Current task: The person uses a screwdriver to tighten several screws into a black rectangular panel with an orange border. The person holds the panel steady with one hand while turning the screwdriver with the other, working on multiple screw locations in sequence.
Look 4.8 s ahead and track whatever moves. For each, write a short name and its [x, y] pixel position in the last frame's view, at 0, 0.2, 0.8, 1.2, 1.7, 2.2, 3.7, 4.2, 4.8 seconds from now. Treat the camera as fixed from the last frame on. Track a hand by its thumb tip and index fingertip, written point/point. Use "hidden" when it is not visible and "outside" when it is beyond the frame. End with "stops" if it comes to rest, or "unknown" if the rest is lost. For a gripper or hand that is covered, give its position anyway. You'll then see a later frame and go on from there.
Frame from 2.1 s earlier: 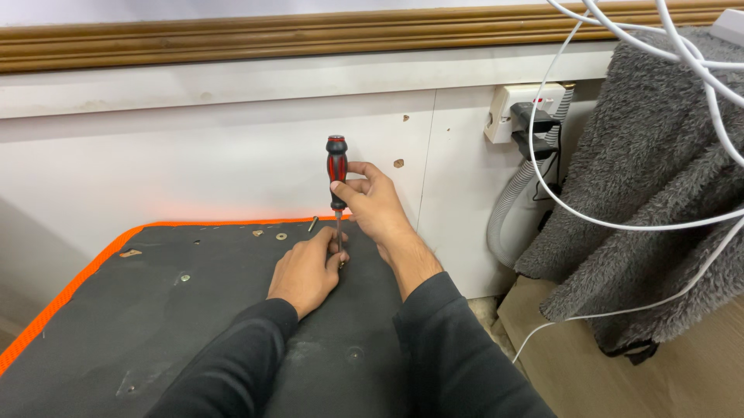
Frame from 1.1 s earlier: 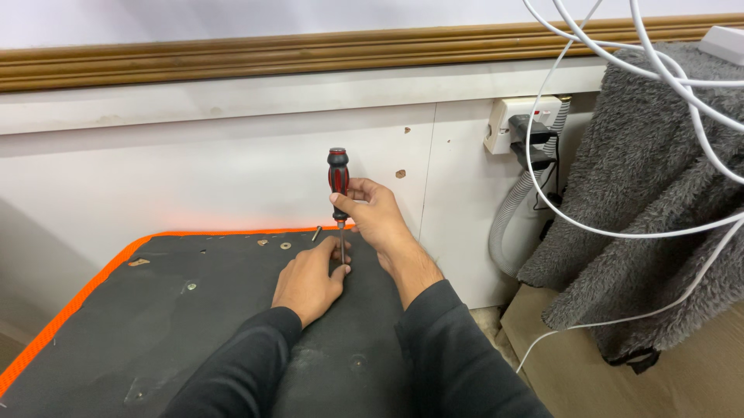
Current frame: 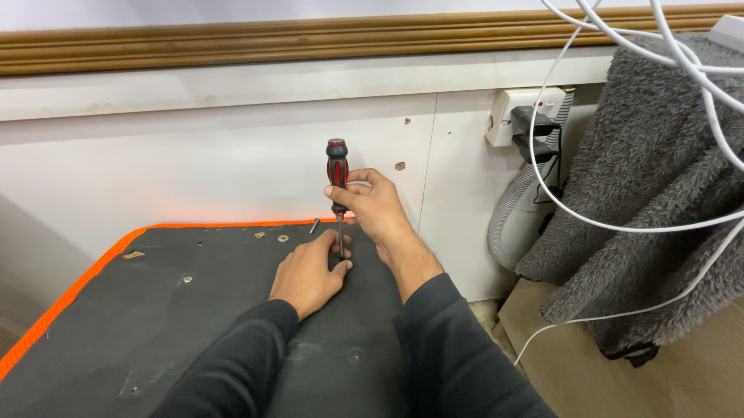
red and black screwdriver: [338, 192] [338, 191] [354, 191] [350, 191] [343, 188] [368, 198] [350, 229] stops
left hand: [347, 264]/[344, 247] [345, 262]/[343, 249] [348, 264]/[343, 256] [346, 261]/[346, 251] [342, 265]/[347, 249] [346, 264]/[345, 260] [350, 267]/[339, 263] stops
right hand: [327, 190]/[343, 179] [329, 186]/[337, 179] [328, 189]/[335, 187] [324, 184]/[334, 185] [329, 188]/[346, 172] [356, 198]/[369, 192] [344, 239]/[357, 225] [342, 242]/[358, 224] [338, 241]/[355, 225]

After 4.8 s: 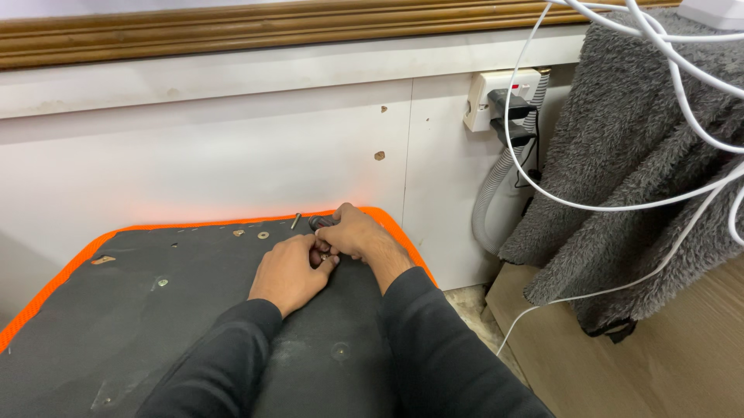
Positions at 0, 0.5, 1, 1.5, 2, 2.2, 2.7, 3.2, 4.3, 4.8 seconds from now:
red and black screwdriver: [329, 223] [329, 224] [327, 228] [325, 232] [324, 233] [325, 232] [326, 232] [325, 234] [335, 223] [341, 161]
right hand: [320, 235]/[338, 218] [321, 237]/[338, 222] [321, 238]/[341, 220] [322, 234]/[339, 228] [327, 231]/[337, 226] [325, 231]/[337, 225] [326, 231]/[339, 225] [326, 234]/[339, 223] [328, 237]/[341, 223] [330, 163]/[345, 151]

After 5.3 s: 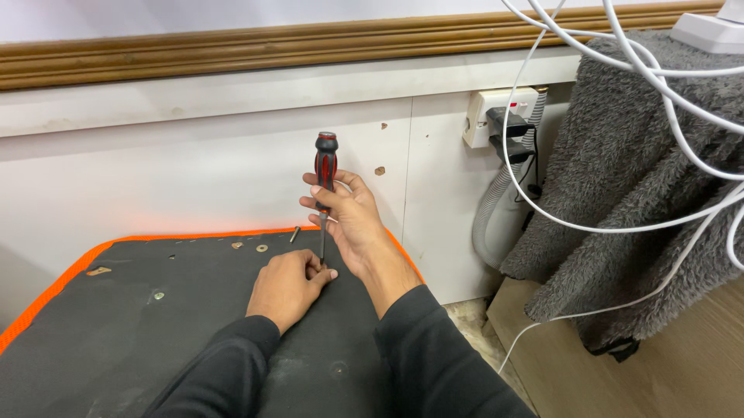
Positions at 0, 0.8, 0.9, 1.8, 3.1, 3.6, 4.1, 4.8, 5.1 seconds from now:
red and black screwdriver: [325, 186] [313, 194] [317, 192] [318, 196] [328, 184] [317, 191] [311, 193] [319, 190] [329, 190]
left hand: [331, 275]/[315, 279] [330, 274]/[317, 278] [330, 272]/[317, 275] [328, 275]/[314, 278] [331, 265]/[327, 265] [328, 263]/[320, 267] stops
right hand: [315, 188]/[326, 173] [300, 200]/[315, 181] [305, 200]/[319, 183] [304, 197]/[319, 186] [316, 198]/[328, 185] [307, 207]/[320, 197] [304, 209]/[318, 199] [310, 203]/[318, 195] [311, 201]/[319, 195]

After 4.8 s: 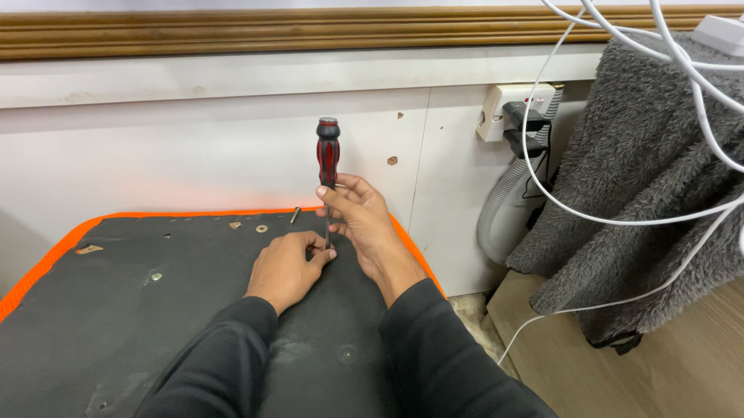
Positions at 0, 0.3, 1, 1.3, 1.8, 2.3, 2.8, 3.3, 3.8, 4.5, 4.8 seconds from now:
red and black screwdriver: [328, 175] [338, 175] [351, 168] [353, 197] [338, 212] [337, 217] [336, 219] [345, 201] [353, 181] stops
small metal screw: [328, 248] [326, 249] hidden hidden hidden [330, 252] [325, 241] [281, 237] [238, 233] [329, 250] [328, 251]
left hand: [332, 253]/[324, 257] [334, 255]/[324, 256] [331, 254]/[321, 258] [333, 256]/[322, 259] [333, 256]/[322, 260] [334, 258]/[317, 264] [329, 245]/[319, 248] [274, 219]/[265, 217] [234, 225]/[229, 225] [325, 254]/[327, 245] [327, 255]/[328, 249]
right hand: [318, 188]/[326, 180] [319, 185]/[326, 180] [340, 176]/[352, 168] [342, 197]/[351, 193] [331, 216]/[337, 212] [331, 222]/[340, 217] [330, 226]/[337, 219] [339, 196]/[344, 198] [340, 185]/[355, 180] [336, 180]/[354, 173] [336, 180]/[354, 173]

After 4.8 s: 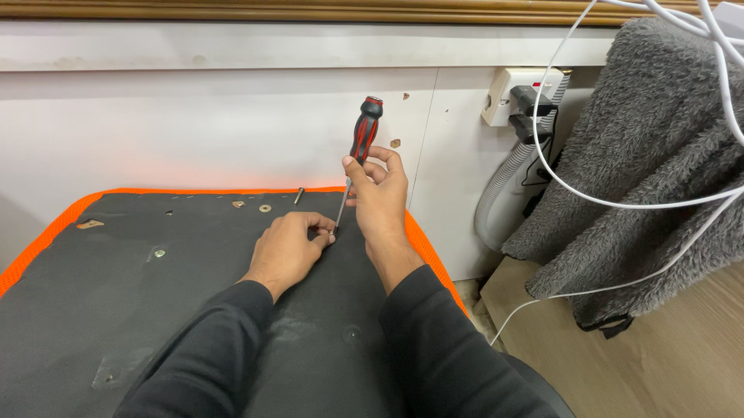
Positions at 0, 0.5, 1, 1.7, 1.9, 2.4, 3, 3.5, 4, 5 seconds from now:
red and black screwdriver: [358, 157] [354, 156] [355, 156] [354, 157] [355, 156] [357, 159] [332, 164] [271, 175] [224, 175] [156, 177]
small metal screw: [159, 253] [159, 253] [159, 253] [159, 253] [159, 253] [159, 253] hidden hidden hidden [139, 254]
left hand: [332, 236]/[333, 230] [335, 241]/[332, 234] [331, 236]/[331, 229] [339, 237]/[333, 227] [332, 236]/[330, 235] [336, 232]/[324, 237] [242, 231]/[242, 231] [226, 250]/[227, 242] [180, 255]/[187, 246] [145, 258]/[155, 238]
right hand: [345, 159]/[363, 153] [341, 160]/[359, 151] [343, 159]/[359, 151] [341, 160]/[359, 150] [343, 158]/[361, 149] [344, 161]/[363, 155] [320, 168]/[340, 160] [256, 184]/[277, 174] [209, 182]/[233, 166] [141, 188]/[166, 167]

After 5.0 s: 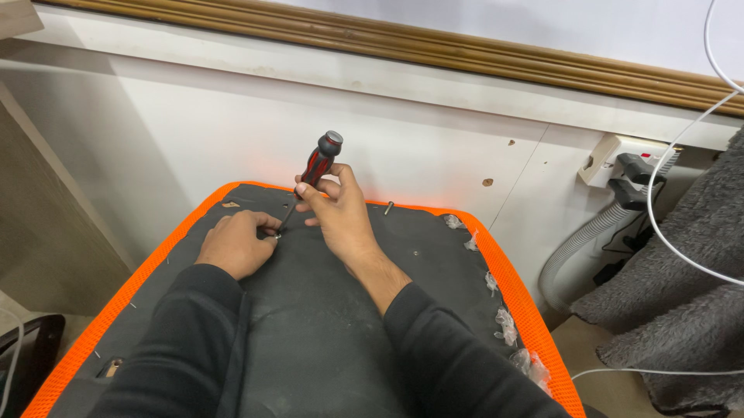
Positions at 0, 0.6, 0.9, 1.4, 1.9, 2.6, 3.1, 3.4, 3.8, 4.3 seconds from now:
red and black screwdriver: [309, 178] [294, 177] [286, 177] [286, 164] [287, 168] [278, 169] [277, 169] [284, 172] [272, 168] [273, 167]
left hand: [269, 242]/[277, 226] [284, 223]/[284, 217] [282, 218]/[285, 214] [282, 214]/[286, 214] [286, 219]/[279, 221] [288, 219]/[276, 226] [278, 214]/[275, 211] [281, 217]/[279, 213] [274, 218]/[275, 211] [278, 217]/[277, 204]
right hand: [301, 184]/[314, 171] [286, 187]/[302, 171] [277, 186]/[295, 168] [271, 174]/[287, 159] [270, 178]/[290, 163] [263, 185]/[270, 176] [271, 185]/[280, 174] stops

